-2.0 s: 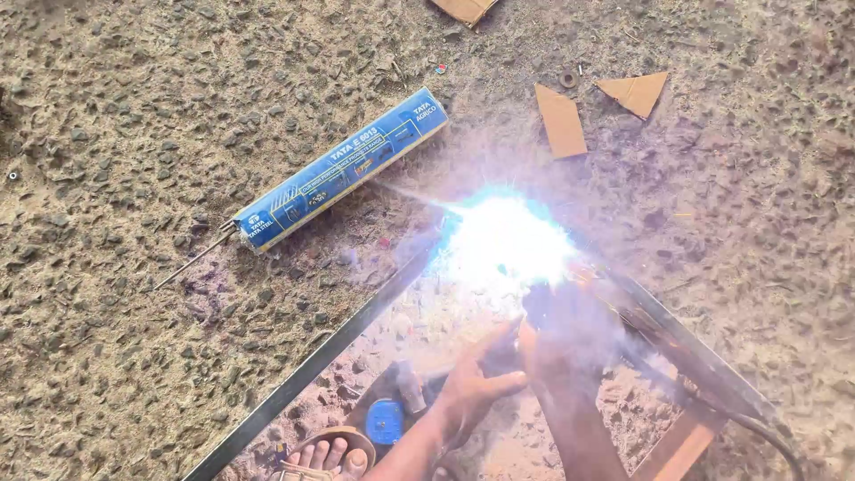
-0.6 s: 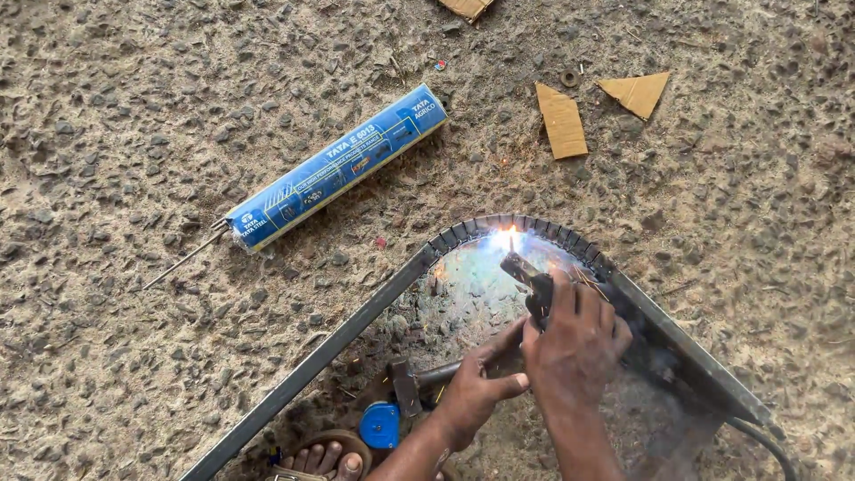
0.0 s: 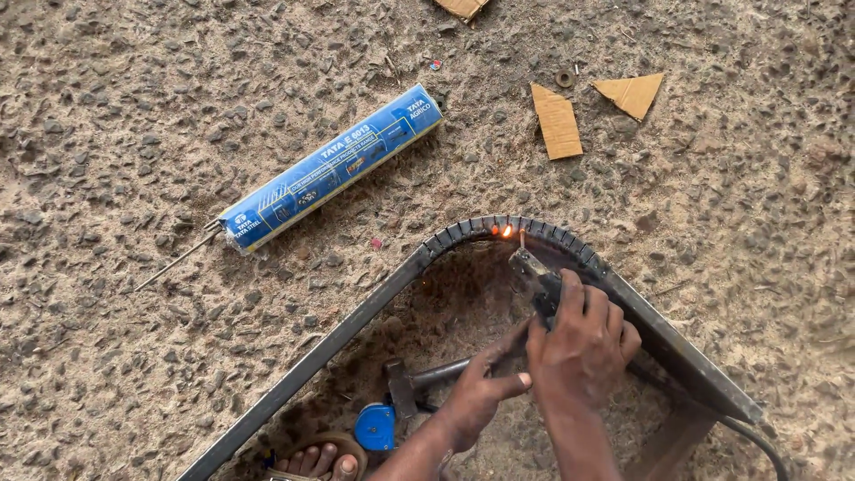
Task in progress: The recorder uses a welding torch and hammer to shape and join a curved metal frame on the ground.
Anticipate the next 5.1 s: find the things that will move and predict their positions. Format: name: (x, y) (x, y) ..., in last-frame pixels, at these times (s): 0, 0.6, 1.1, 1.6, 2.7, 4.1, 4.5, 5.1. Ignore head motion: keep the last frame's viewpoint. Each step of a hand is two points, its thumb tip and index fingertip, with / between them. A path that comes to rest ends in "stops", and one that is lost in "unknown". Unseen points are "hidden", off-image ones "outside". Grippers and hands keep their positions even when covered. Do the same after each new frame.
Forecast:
black welding electrode holder: (545, 290) (546, 295) (546, 294) (718, 343) (558, 287) (571, 367) (511, 291) (478, 285)
left hand: (531, 385)/(526, 324) (530, 385)/(533, 325) (532, 384)/(535, 326) (570, 430)/(580, 405) (550, 354)/(546, 316) (518, 427)/(511, 414) (475, 361)/(475, 331) (445, 366)/(443, 321)
right hand: (534, 324)/(571, 274) (534, 327)/(566, 273) (535, 327)/(569, 274) (660, 347)/(719, 335) (562, 306)/(577, 266) (578, 362)/(579, 339) (476, 308)/(531, 290) (448, 293)/(493, 278)

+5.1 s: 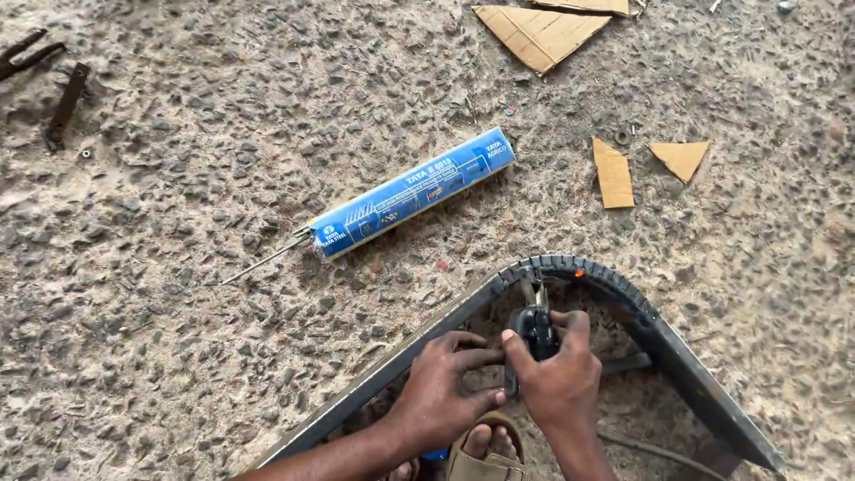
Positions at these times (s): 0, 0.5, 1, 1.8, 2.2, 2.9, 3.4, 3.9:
right hand: (509, 334)/(548, 325) (503, 335)/(541, 323) (503, 333)/(541, 324) (497, 333)/(536, 321) (497, 339)/(531, 318) (495, 331)/(536, 326) (497, 330)/(542, 324) (497, 333)/(540, 313)

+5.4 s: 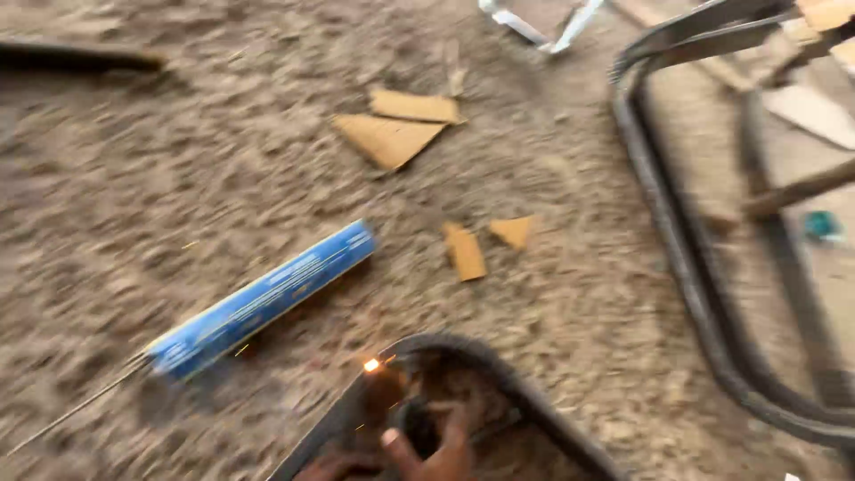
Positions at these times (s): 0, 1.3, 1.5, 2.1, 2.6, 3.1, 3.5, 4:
left hand: (399, 478)/(399, 443) outside/(393, 467) stops

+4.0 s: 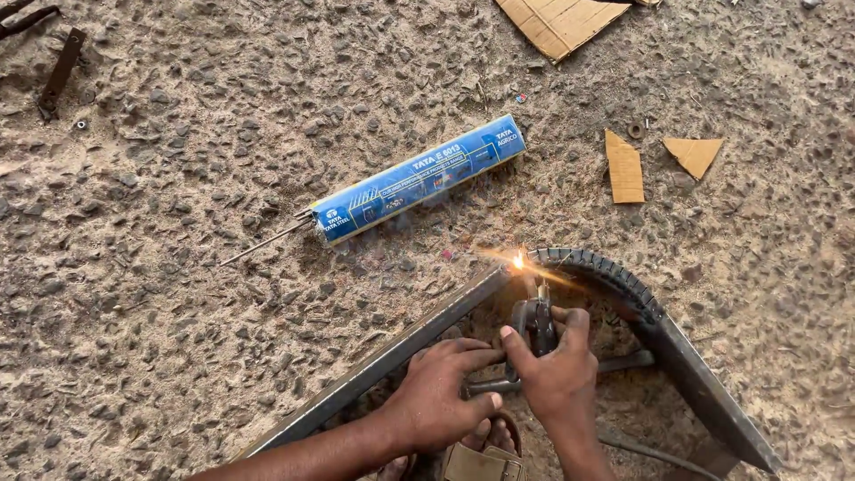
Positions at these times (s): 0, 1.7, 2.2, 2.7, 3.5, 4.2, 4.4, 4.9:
black welding electrode holder: (536, 322) hidden (743, 262) (760, 241) (770, 355) (776, 356) (767, 354) (765, 353)
long welding rod: hidden (309, 236) hidden hidden (676, 287) (639, 282) (628, 281) (620, 287)
left hand: (495, 405)/(497, 352) (281, 261)/(280, 254) unknown

